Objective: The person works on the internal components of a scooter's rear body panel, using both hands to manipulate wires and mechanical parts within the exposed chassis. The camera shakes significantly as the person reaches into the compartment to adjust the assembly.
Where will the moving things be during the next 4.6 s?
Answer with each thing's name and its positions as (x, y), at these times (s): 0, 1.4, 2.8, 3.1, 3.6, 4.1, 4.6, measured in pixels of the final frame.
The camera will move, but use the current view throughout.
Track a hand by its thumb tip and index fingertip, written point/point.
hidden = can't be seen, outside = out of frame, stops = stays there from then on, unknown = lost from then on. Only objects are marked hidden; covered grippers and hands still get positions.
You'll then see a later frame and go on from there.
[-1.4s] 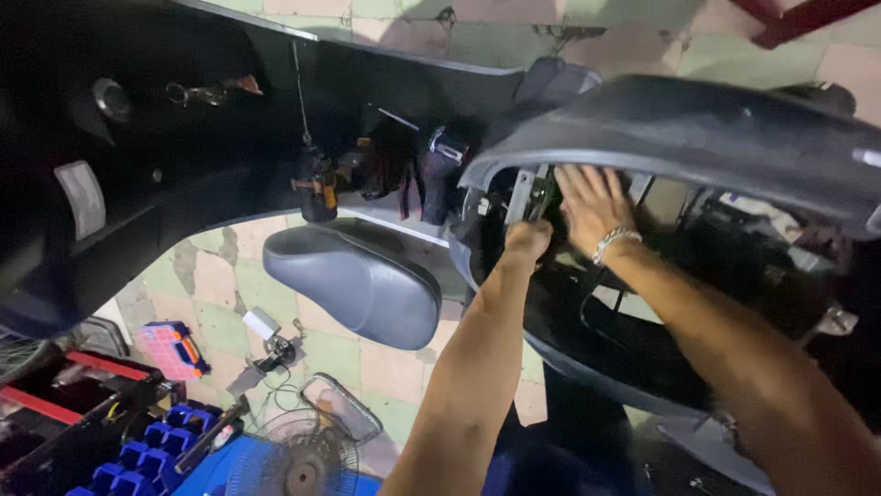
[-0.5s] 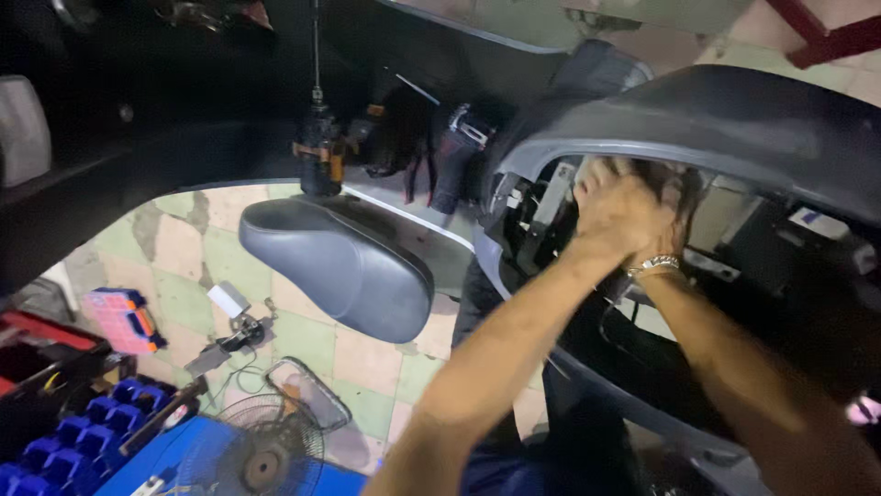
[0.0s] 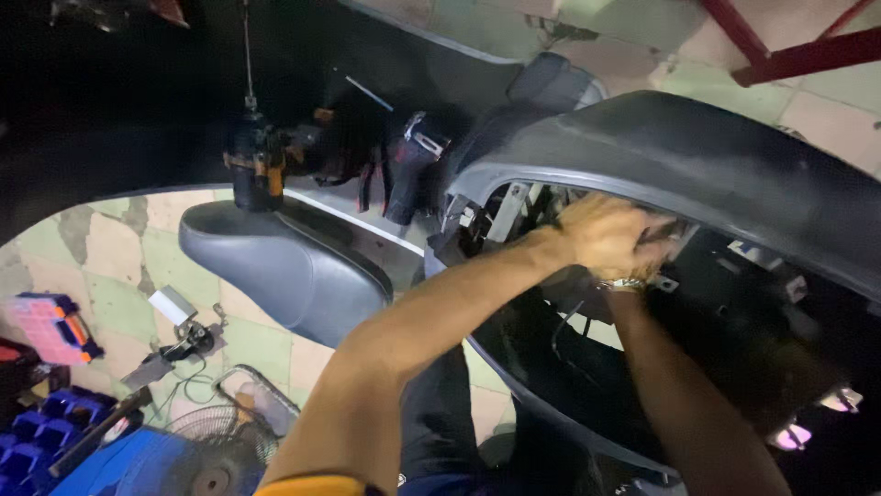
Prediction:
left hand: (677, 255)/(671, 231) (577, 297)/(583, 280) (611, 291)/(601, 277) (626, 288)/(602, 279) (602, 284)/(601, 239) (582, 275)/(543, 269) (581, 258)/(540, 246)
right hand: (587, 220)/(615, 208) (614, 222)/(650, 214) (614, 228)/(663, 212) (608, 233)/(654, 214) (601, 235)/(664, 211) (589, 244)/(556, 245) (581, 220)/(546, 221)

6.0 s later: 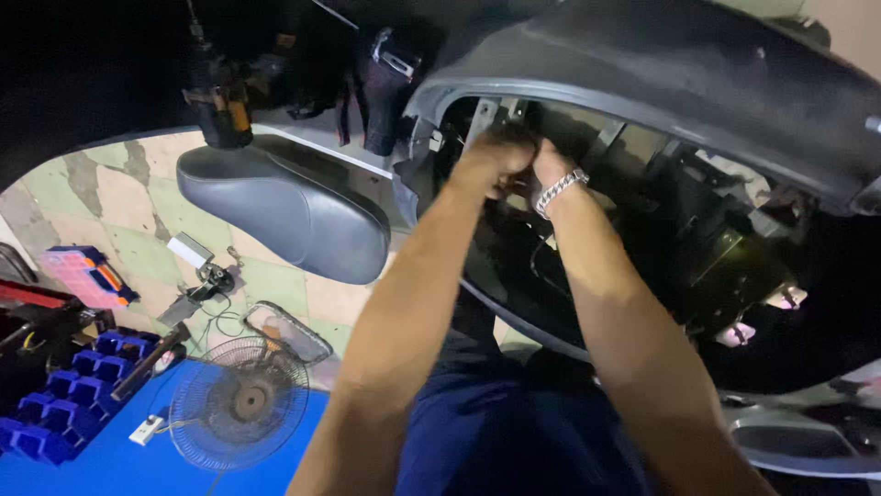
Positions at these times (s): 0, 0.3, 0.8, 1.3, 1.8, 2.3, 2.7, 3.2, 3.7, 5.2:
metal locking pliers: (515, 138) (512, 144) (510, 152) (491, 155) (575, 172) (588, 188) (557, 170) (537, 143) (519, 144) (529, 141)
left hand: (534, 143)/(523, 148) (518, 169)/(501, 181) (500, 173)/(511, 194) (486, 188)/(493, 192) (510, 212)/(506, 210) (561, 249)/(532, 222) (505, 218)/(505, 208) (516, 175)/(506, 177) (518, 148)/(508, 145) (490, 171)/(489, 168)
right hand: (536, 132)/(508, 141) (506, 140)/(491, 154) (496, 159)/(505, 165) (499, 135)/(507, 136) (565, 246)/(577, 235) (587, 258)/(595, 257) (553, 221)/(533, 214) (529, 157)/(534, 154) (526, 126)/(529, 128) (523, 125)/(528, 133)

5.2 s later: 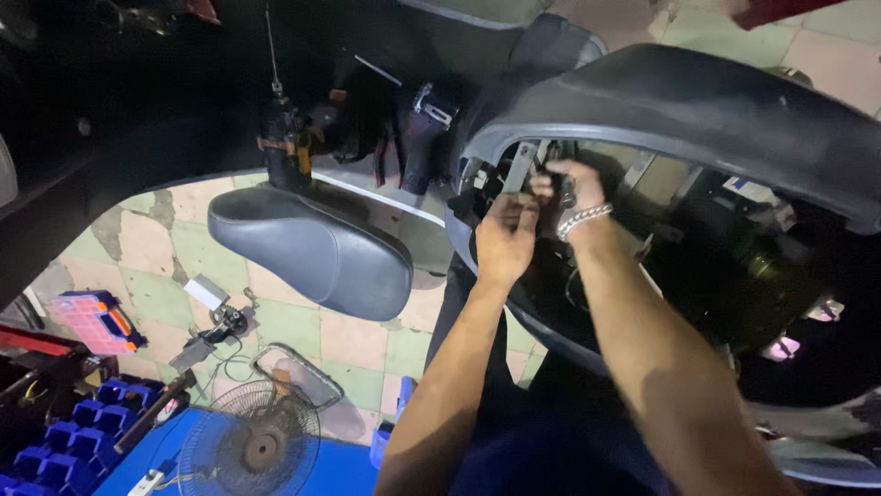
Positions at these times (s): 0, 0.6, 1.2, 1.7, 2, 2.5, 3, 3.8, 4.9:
metal locking pliers: (557, 179) (543, 184) (581, 219) (572, 194) (566, 189) (561, 181) (555, 177) (551, 175) (554, 182)
left hand: (533, 206)/(531, 204) (533, 210)/(531, 206) (537, 222)/(537, 218) (543, 237)/(539, 218) (547, 223)/(534, 210) (550, 215)/(541, 214) (543, 203)/(542, 211) (532, 210)/(535, 199) (531, 213)/(536, 208)
right hand: (552, 165)/(556, 172) (541, 173)/(542, 176) (580, 276)/(570, 272) (556, 256)/(555, 259) (556, 236)/(564, 237) (557, 179)/(556, 186) (557, 170)/(550, 176) (559, 166)/(550, 170) (551, 165)/(546, 174)

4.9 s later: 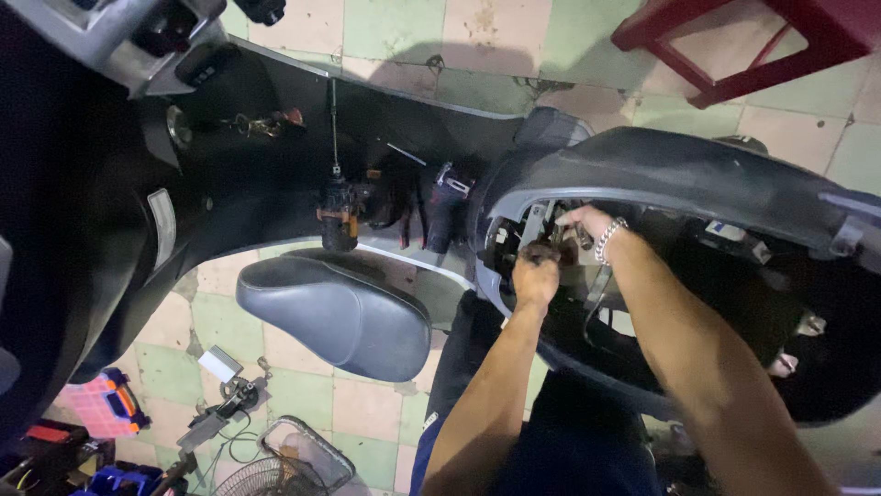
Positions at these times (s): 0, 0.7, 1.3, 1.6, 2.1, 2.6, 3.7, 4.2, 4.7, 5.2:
metal locking pliers: (564, 231) (570, 229) (567, 235) (560, 232) (557, 231) (555, 235) (568, 240) (558, 239) (557, 236) (546, 204)
left hand: (549, 256)/(553, 252) (588, 234)/(577, 240) (578, 254)/(570, 234) (578, 262)/(563, 255) (579, 256)/(568, 249) (584, 230)/(563, 232) (563, 257)/(555, 267) (550, 249)/(546, 255) (561, 248)/(536, 244) (552, 208)/(539, 226)
right hand: (559, 219)/(555, 227) (553, 214)/(546, 220) (550, 218)/(544, 237) (548, 219)/(544, 228) (546, 220)/(545, 234) (542, 221)/(535, 222) (545, 223)/(553, 225) (541, 221)/(539, 225) (560, 226)/(574, 245) (594, 282)/(601, 272)

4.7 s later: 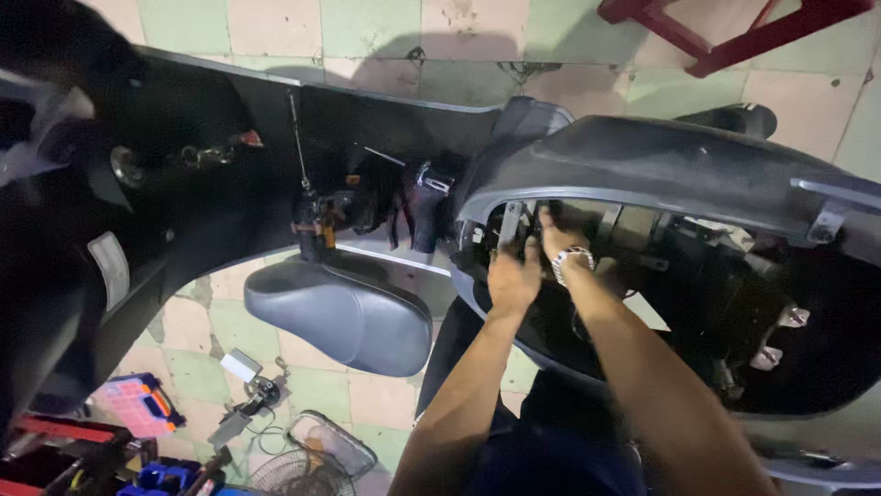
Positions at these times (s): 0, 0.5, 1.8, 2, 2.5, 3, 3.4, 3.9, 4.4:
metal locking pliers: (535, 227) (524, 194) hidden hidden (501, 215) (508, 222) (510, 213) hidden hidden
left hand: (534, 242)/(512, 238) (529, 199)/(521, 216) (504, 228)/(501, 244) (495, 219)/(493, 233) (501, 227)/(496, 237) (511, 228)/(507, 236) (518, 238)/(508, 241) (524, 257)/(531, 247) (525, 301)/(530, 283)
right hand: (541, 215)/(558, 232) (576, 271)/(585, 260) (582, 234)/(591, 224) (583, 231)/(597, 218) (585, 228)/(608, 206) (589, 225)/(613, 202) (579, 228)/(608, 196) (518, 263)/(520, 271) (506, 250)/(503, 266)

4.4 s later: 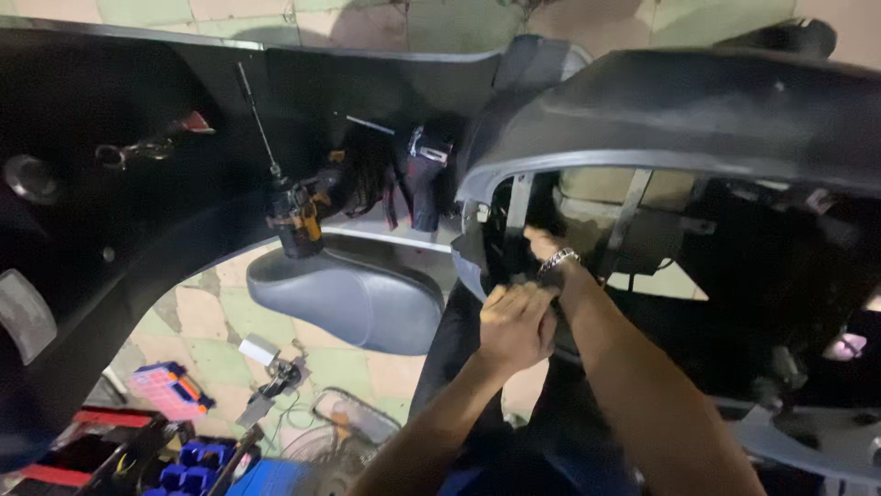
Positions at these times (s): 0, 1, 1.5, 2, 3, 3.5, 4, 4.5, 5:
left hand: (548, 310)/(552, 290) (551, 318)/(551, 307) (548, 318)/(548, 306) (543, 320)/(542, 309) (522, 251)/(505, 264) (523, 233)/(491, 225) (510, 237)/(484, 232) (497, 226)/(482, 222) (520, 233)/(499, 224)
right hand: (522, 227)/(518, 244) (521, 218)/(524, 233) (515, 221)/(512, 233) (516, 211)/(509, 226) (501, 232)/(506, 234) (513, 228)/(511, 234) (504, 210)/(508, 218) (497, 213)/(501, 220) (499, 223)/(501, 231)

